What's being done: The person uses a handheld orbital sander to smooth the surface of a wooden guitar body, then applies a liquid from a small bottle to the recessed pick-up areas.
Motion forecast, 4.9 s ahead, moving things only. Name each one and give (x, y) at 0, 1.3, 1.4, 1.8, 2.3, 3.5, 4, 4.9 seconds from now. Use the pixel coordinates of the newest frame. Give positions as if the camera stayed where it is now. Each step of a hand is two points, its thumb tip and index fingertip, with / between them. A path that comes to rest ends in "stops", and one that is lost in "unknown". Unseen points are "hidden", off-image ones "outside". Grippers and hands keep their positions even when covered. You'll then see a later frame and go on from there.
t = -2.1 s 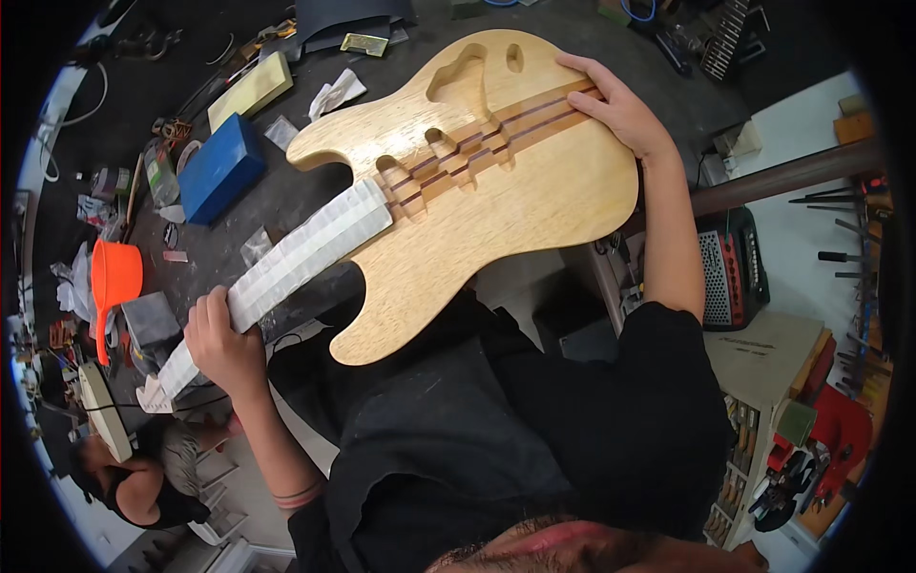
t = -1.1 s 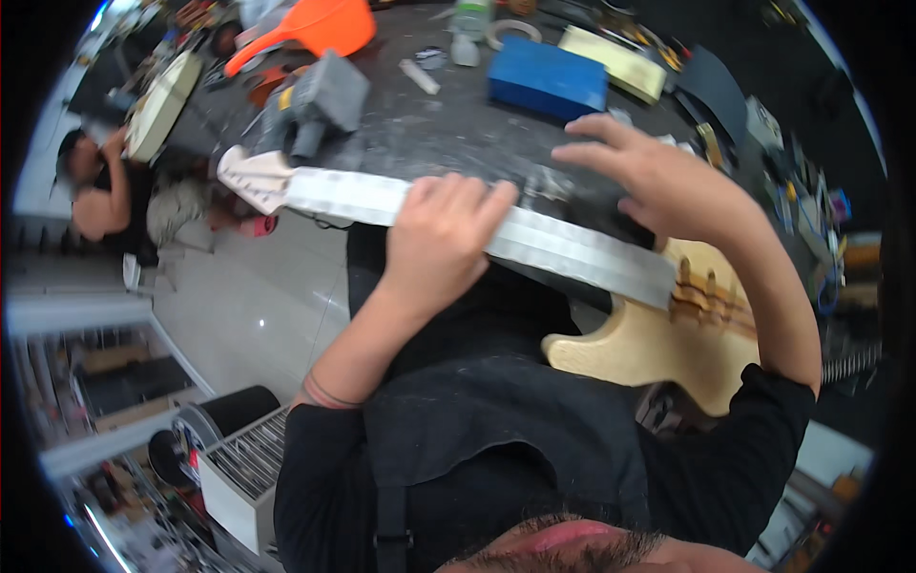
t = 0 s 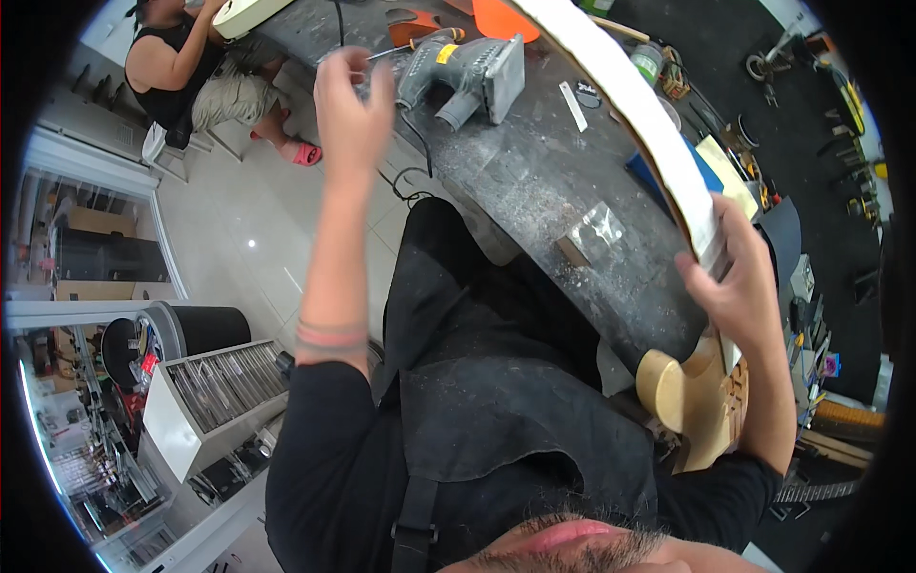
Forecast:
wooden electric guitar with taped neck: (708, 372) (676, 374) (676, 375) (690, 368) (670, 336) (665, 342) (687, 338) (687, 338)
gray corded orbital sander: (465, 74) (168, 301) (168, 291) (244, 228) (600, 374) (733, 443) (728, 435) (722, 424)
left hand: (393, 61)/(371, 48) (179, 321)/(183, 245) (176, 338)/(179, 252) (212, 249)/(219, 209) (494, 402)/(515, 202) (698, 463)/(747, 409) (764, 472)/(794, 429) (571, 346)/(583, 339)
right hand: (685, 257)/(697, 204) (596, 256)/(617, 209) (590, 253)/(615, 213) (657, 242)/(683, 194) (760, 370)/(772, 354) (768, 359)/(770, 342) (751, 417)/(765, 408) (724, 421)/(755, 403)

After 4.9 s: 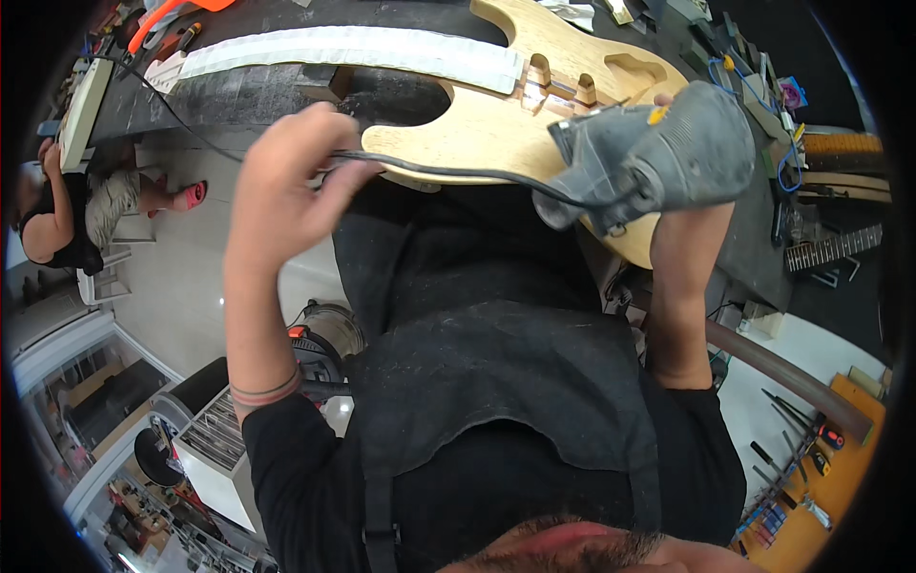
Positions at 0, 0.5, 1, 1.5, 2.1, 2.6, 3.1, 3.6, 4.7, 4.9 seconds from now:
wooden electric guitar with taped neck: (537, 93) (537, 93) (537, 93) (537, 93) (547, 122) (546, 122) (550, 124) (550, 128) (556, 133) (557, 133)
gray corded orbital sander: (651, 158) (602, 178) (510, 187) (414, 162) (456, 135) (488, 139) (484, 130) (491, 117) (497, 106) (496, 107)
left hand: (347, 167)/(342, 151) (286, 211)/(315, 160) (484, 320)/(609, 129) (311, 212)/(434, 86) (363, 183)/(482, 95) (416, 189)/(516, 99) (426, 191)/(513, 94) (462, 189)/(530, 89) (477, 172)/(537, 78) (472, 174)/(535, 80)
right hand: (643, 147)/(673, 103) (590, 185)/(648, 134) (446, 223)/(526, 131) (733, 150)/(733, 133) (709, 150)/(704, 121) (709, 150)/(701, 122) (710, 152)/(702, 124) (711, 157)/(701, 129) stops

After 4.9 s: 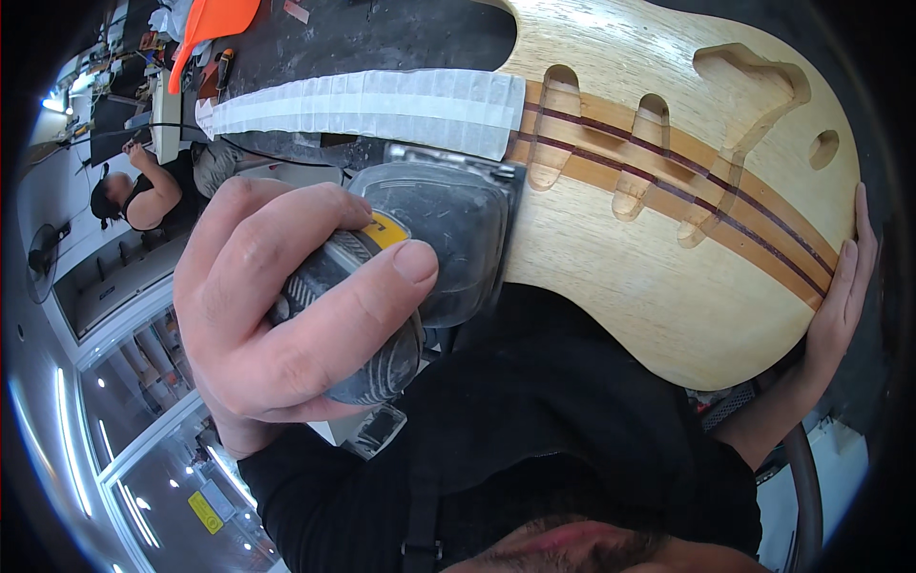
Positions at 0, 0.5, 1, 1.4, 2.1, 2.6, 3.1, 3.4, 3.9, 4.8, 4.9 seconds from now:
wooden electric guitar with taped neck: (637, 163) (639, 162) (640, 161) (640, 162) (640, 164) (640, 165) (639, 165) (639, 165) (638, 171) (666, 213) (673, 219)
gray corded orbital sander: (408, 265) (396, 263) (404, 263) (406, 259) (410, 266) (376, 278) (354, 291) (367, 300) (341, 298) (519, 348) (547, 359)
left hand: (401, 332)/(423, 253) (387, 329)/(404, 242) (389, 331)/(409, 249) (390, 333)/(407, 246) (408, 346)/(409, 267) (373, 345)/(372, 279) (378, 357)/(350, 284) (364, 362)/(349, 302) (345, 342)/(312, 276) (462, 370)/(547, 316) (484, 373)/(597, 327)
right hand: (855, 244)/(854, 188) (855, 245)/(855, 187) (854, 244)/(855, 188) (854, 245)/(855, 187) (856, 245)/(856, 189) (859, 242)/(857, 189) (858, 240)/(856, 188) (859, 239)/(857, 186) (859, 235)/(858, 180) (842, 228)/(859, 176) (851, 238)/(860, 188)

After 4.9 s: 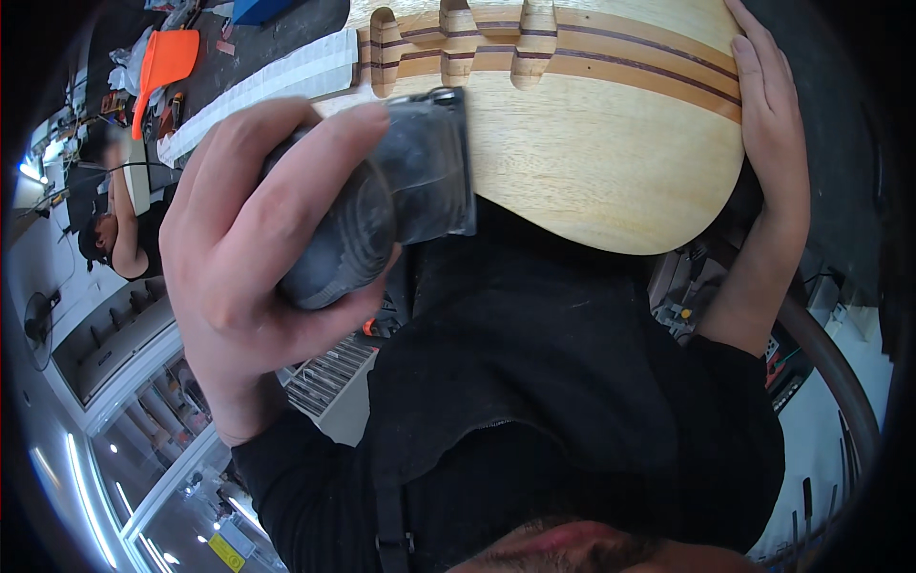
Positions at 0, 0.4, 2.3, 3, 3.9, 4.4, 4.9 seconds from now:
wooden electric guitar with taped neck: (461, 52) (461, 54) (482, 68) (481, 57) (483, 66) stops
gray corded orbital sander: (375, 193) (335, 193) (754, 66) (723, 33) (716, 35) (713, 36) (721, 41)
left hand: (348, 245)/(363, 115) (309, 239)/(295, 118) unknown
right hand: (744, 44)/(732, 0) (744, 40)/outside (683, 184)/(731, 102) (678, 182)/(730, 114) (685, 179)/(732, 115) stops

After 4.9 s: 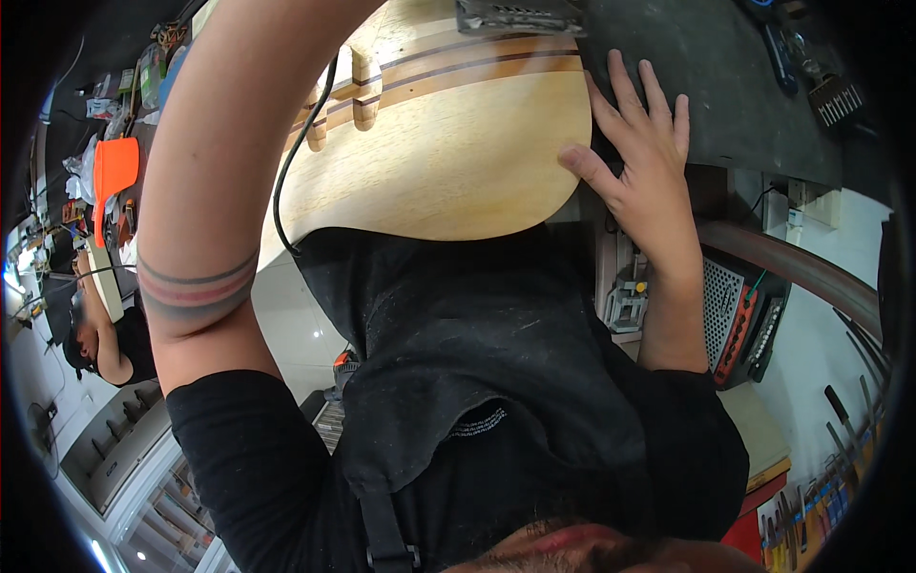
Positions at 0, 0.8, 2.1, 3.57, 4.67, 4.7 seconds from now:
wooden electric guitar with taped neck: (343, 129) (336, 144) hidden (326, 123) stops
gray corded orbital sander: (518, 14) (512, 40) outside outside (527, 88) (532, 77)
left hand: outside outside outside outside (345, 319)/(357, 285) (345, 319)/(357, 283)

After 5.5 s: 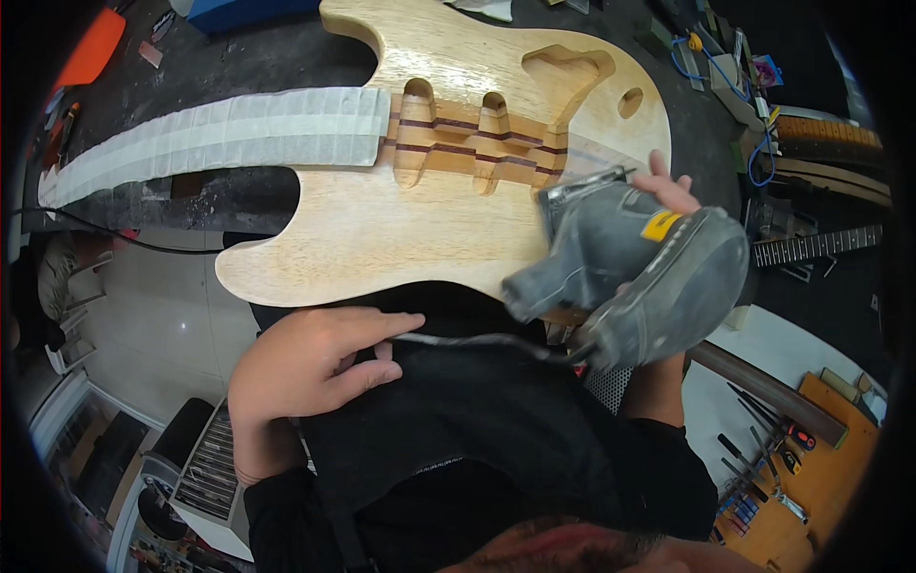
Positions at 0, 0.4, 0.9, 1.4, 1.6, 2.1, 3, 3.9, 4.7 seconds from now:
wooden electric guitar with taped neck: (458, 150) (458, 150) (458, 150) (458, 150) (458, 150) (458, 150) (458, 150) (485, 144) (478, 140)
gray corded orbital sander: (637, 265) (672, 206) (637, 239) (629, 223) (628, 215) (710, 231) (674, 237) (677, 246) (635, 293)
left hand: (390, 378)/(423, 315) (405, 373)/(436, 282) (394, 372)/(419, 292) (363, 347)/(373, 292) (352, 346)/(357, 290) (704, 231)/(791, 172) (486, 259)/(523, 198) (433, 264)/(512, 171) (420, 244)/(506, 185)
right hand: (620, 241)/(644, 180) (642, 204)/(680, 154) (610, 221)/(642, 165) (602, 241)/(640, 182) (595, 241)/(647, 183) (684, 192)/(720, 151) (644, 258)/(666, 230) (648, 266)/(671, 237) (580, 328)/(630, 286)

